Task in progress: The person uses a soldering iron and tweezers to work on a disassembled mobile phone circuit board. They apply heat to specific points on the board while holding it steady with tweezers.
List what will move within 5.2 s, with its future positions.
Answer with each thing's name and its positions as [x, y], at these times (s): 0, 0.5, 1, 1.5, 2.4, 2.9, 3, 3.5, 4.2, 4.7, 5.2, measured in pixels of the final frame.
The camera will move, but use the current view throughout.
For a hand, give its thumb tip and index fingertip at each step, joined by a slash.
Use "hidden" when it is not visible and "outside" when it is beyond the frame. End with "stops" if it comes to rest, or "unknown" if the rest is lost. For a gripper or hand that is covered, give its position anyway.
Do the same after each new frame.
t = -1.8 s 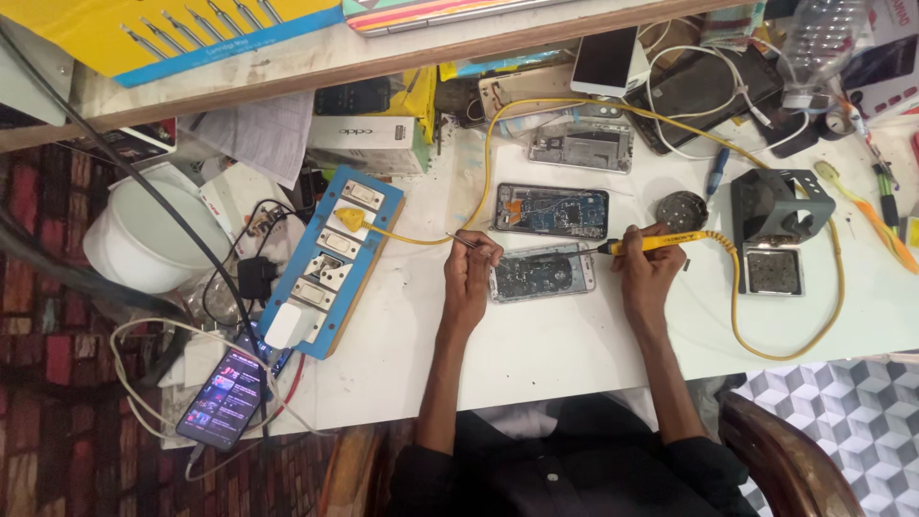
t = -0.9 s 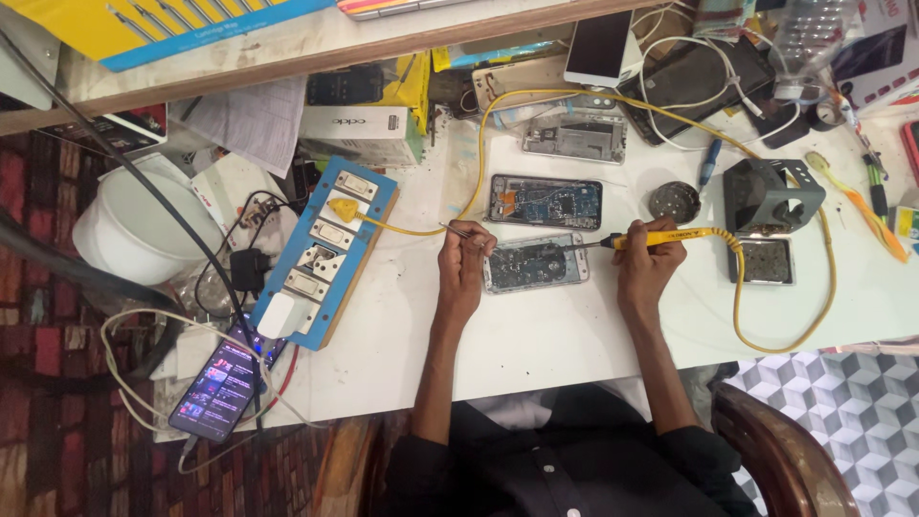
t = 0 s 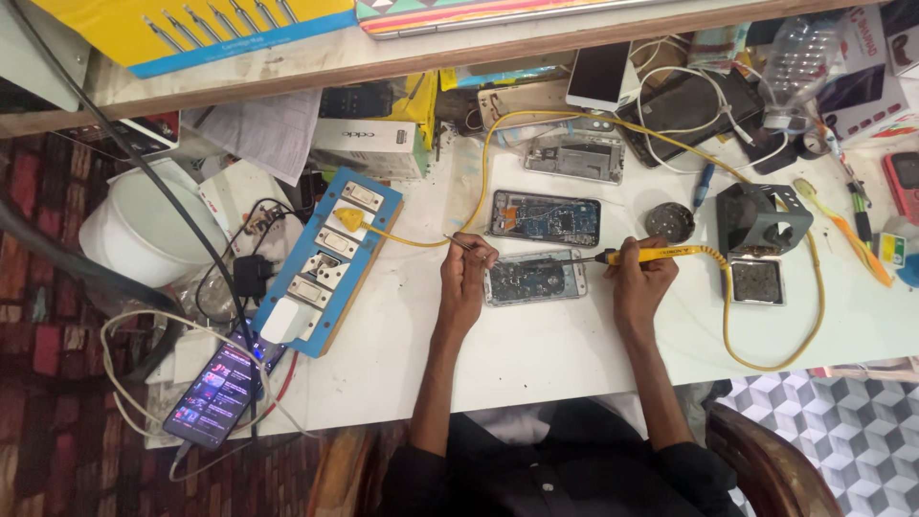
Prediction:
metal tweezers: [468, 248] [470, 248] [471, 249] [471, 249] [472, 247] [472, 250] [471, 252] [471, 246] [132, 390] [168, 360] [149, 360]
left hand: [480, 245]/[485, 251] [481, 245]/[487, 251] [481, 246]/[486, 251] [482, 244]/[488, 251] [481, 243]/[487, 249] [481, 247]/[488, 252] [482, 248]/[488, 253] [479, 242]/[486, 247] [209, 367]/[103, 397] [253, 370]/[144, 372] [231, 366]/[130, 370]

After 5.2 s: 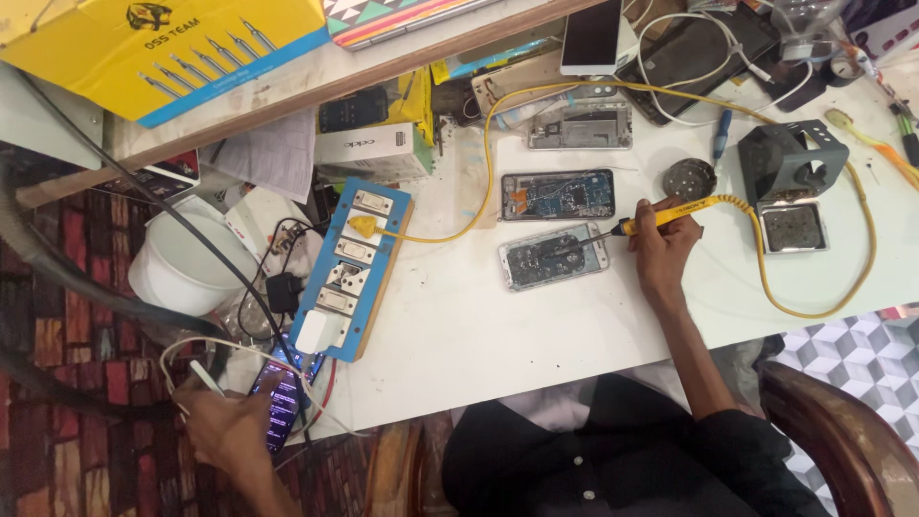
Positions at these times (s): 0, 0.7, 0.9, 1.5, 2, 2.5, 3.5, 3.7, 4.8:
metal tweezers: [208, 379] [220, 367] [207, 366] [178, 398] [194, 377] [198, 372] [198, 368] [191, 374] [194, 376]
left hand: [281, 376]/[194, 390] [282, 383]/[210, 387] [270, 373]/[210, 385] [258, 372]/[172, 404] [259, 362]/[177, 383] [267, 362]/[184, 381] [266, 365]/[184, 380] [260, 362]/[176, 380] [264, 361]/[186, 382]
right hand: [643, 201]/[641, 221] [646, 199]/[645, 221] [647, 198]/[645, 219] [645, 195]/[644, 215] [647, 195]/[647, 215] [649, 195]/[649, 214] [654, 194]/[653, 213] [657, 194]/[658, 214] [663, 192]/[663, 211]

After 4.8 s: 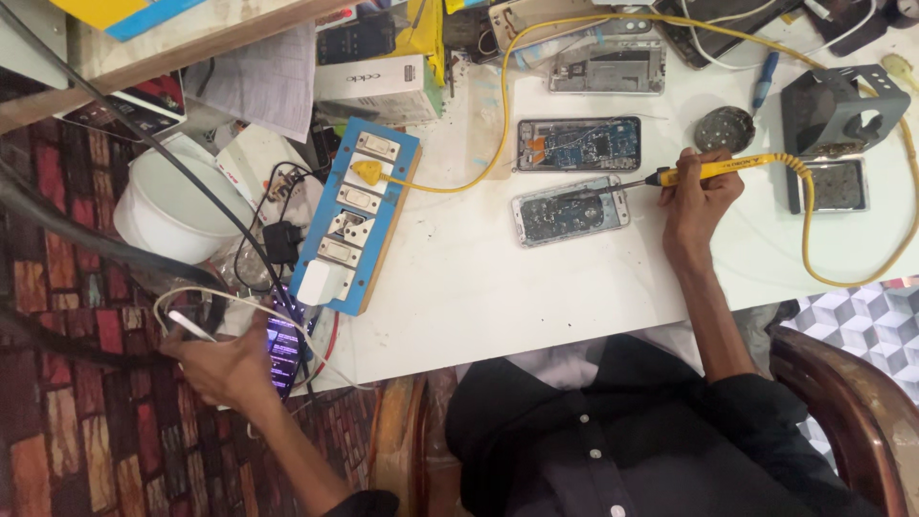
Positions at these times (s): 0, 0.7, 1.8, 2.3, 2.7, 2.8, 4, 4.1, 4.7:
yellow soldering iron: [686, 172] [689, 172] [718, 200] [717, 204] [709, 194] [707, 193] [683, 203] [683, 203] [673, 176]
metal tweezers: [192, 327] [160, 377] [498, 202] [497, 199] [508, 205] [510, 200] [514, 201] [513, 198] [514, 188]
left hand: [264, 314]/[184, 333] [204, 332]/[160, 356] [493, 198]/[505, 186] [483, 184]/[497, 181] [500, 193]/[511, 186] [506, 192]/[516, 183] [524, 191]/[532, 196] [526, 189]/[532, 195] [520, 180]/[529, 176]
right hand: [689, 148]/[686, 168] [693, 148]/[691, 169] [722, 177]/[707, 202] [721, 179]/[710, 206] [714, 171]/[703, 189] [708, 172]/[700, 193] [680, 184]/[670, 199] [679, 185]/[670, 198] [668, 150]/[659, 168]

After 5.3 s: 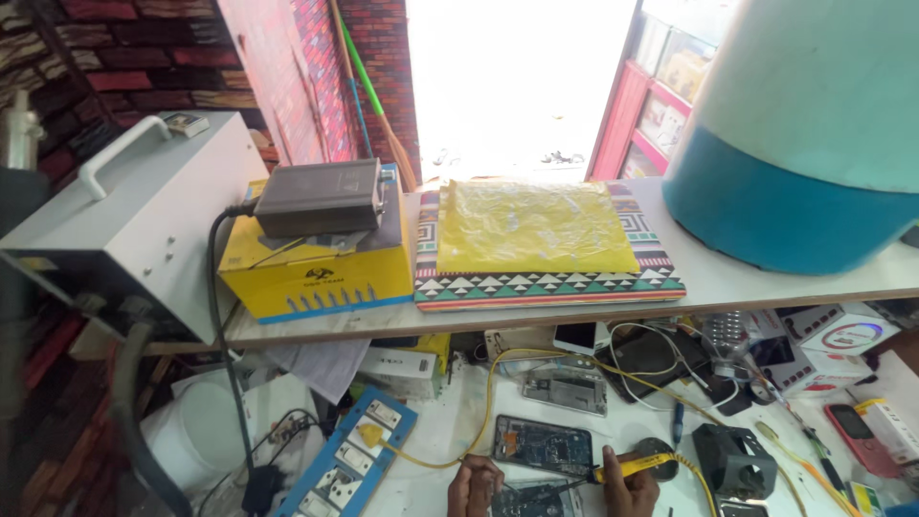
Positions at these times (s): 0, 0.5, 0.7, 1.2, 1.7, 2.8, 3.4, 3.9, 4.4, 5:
yellow soldering iron: [620, 470] [621, 469] [623, 468] [614, 454] [614, 449] [618, 452] [616, 451] [621, 451] stops
left hand: [489, 443]/[501, 452] [489, 460]/[499, 460] [478, 461]/[492, 465] [481, 462]/[490, 464] [477, 459]/[487, 464] [474, 466]/[486, 472] [482, 467]/[492, 472] [486, 467]/[495, 471] [489, 465]/[497, 471] [484, 465]/[494, 462]
right hand: [606, 436]/[608, 448] [607, 446]/[604, 476] [608, 449]/[606, 475] [605, 430]/[604, 452] [604, 428]/[604, 449] [610, 430]/[608, 448] [609, 431]/[606, 447] [615, 432]/[613, 450] stops

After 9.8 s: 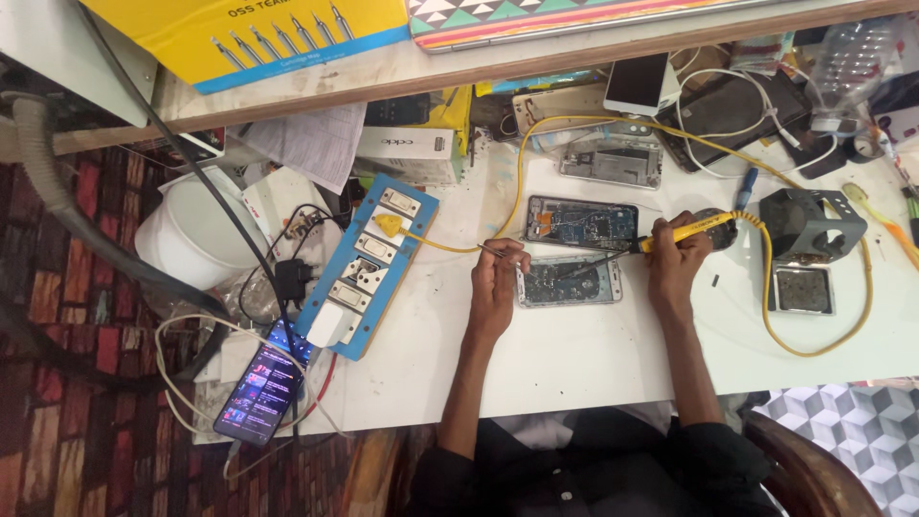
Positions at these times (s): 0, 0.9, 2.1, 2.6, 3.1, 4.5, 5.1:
left hand: [511, 252]/[519, 248] [519, 247]/[525, 242] [495, 249]/[505, 246] [502, 250]/[509, 246] [505, 253]/[515, 249] [512, 252]/[518, 252] [508, 258]/[505, 229]

